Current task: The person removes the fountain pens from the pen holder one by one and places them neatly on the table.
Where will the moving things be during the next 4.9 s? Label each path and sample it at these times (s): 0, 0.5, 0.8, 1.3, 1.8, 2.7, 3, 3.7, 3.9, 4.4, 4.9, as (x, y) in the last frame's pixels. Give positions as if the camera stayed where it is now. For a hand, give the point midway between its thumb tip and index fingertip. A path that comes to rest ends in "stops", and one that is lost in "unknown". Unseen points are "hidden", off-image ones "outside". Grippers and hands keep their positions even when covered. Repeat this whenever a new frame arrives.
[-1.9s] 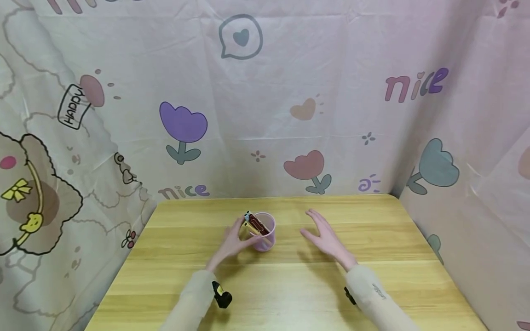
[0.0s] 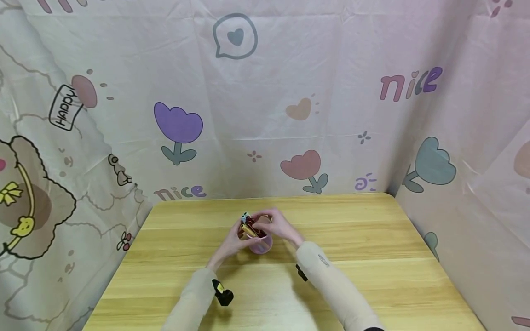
dark red fountain pen: (257, 227) (257, 227) (258, 226) (260, 225) (265, 224) (277, 207) (282, 208) (300, 211) (303, 217) (307, 229) (310, 239)
right hand: (246, 225) (246, 225) (248, 221) (252, 221) (253, 219) (274, 190) (281, 191) (292, 195) (294, 204) (298, 217) (302, 230)

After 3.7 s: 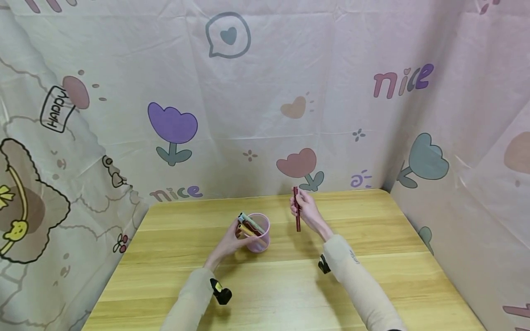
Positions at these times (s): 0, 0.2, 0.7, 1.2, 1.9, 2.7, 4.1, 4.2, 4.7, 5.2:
dark red fountain pen: (296, 209) (297, 214) (301, 226) (306, 237) (304, 240) (305, 244) (310, 245) stops
right hand: (288, 193) (290, 203) (295, 215) (298, 227) (296, 229) (298, 229) (293, 221) (291, 220) (279, 218) (273, 216)

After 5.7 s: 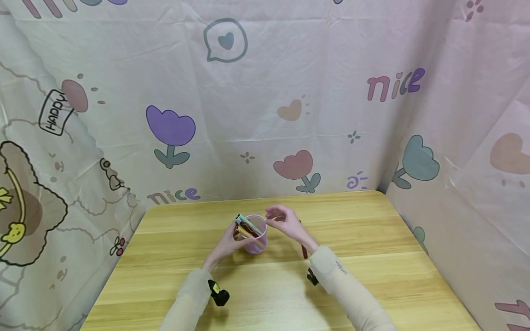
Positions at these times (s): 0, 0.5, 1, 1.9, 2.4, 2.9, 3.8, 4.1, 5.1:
dark red fountain pen: (248, 229) (248, 229) (248, 229) (247, 227) (247, 226) (249, 225) (257, 214) (263, 210) (290, 213)
right hand: (260, 218) (249, 221) (243, 223) (240, 229) (240, 231) (241, 231) (253, 208) (260, 200) (283, 199)

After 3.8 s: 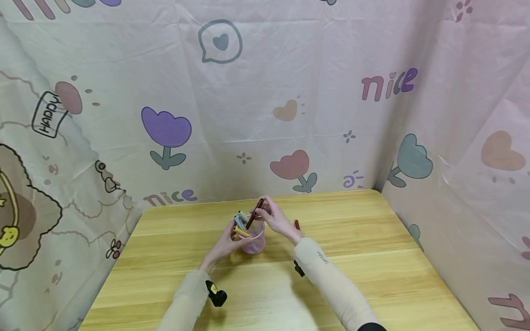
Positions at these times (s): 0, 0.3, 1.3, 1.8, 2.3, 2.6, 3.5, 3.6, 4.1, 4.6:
dark red fountain pen: (254, 214) (260, 210) (286, 212) (294, 219) (304, 228) (307, 234) (308, 239) stops
right hand: (250, 208) (257, 200) (280, 199) (289, 208) (298, 218) (301, 225) (300, 231) stops

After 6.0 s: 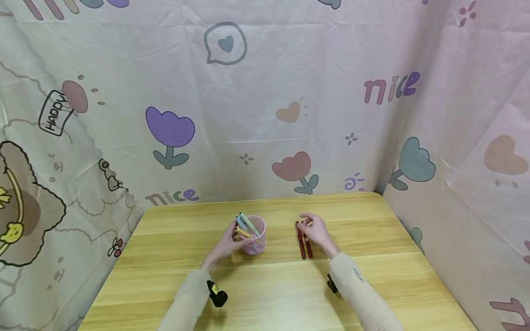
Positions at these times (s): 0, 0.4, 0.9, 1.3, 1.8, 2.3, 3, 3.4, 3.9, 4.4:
pale green fountain pen: (250, 224) (250, 224) (250, 224) (250, 224) (250, 224) (250, 224) (251, 224) (257, 220) (260, 221) (263, 223)
right hand: (294, 223) (286, 222) (272, 223) (259, 223) (247, 219) (240, 216) (236, 219) (243, 219) (250, 224) (253, 224)

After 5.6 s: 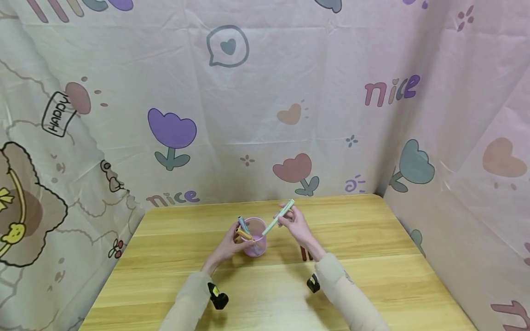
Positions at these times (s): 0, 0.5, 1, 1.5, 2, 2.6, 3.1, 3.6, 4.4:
pale green fountain pen: (278, 217) (290, 223) (302, 229) (313, 234) (317, 239) stops
right hand: (273, 213) (283, 218) (297, 224) (309, 231) (312, 236) stops

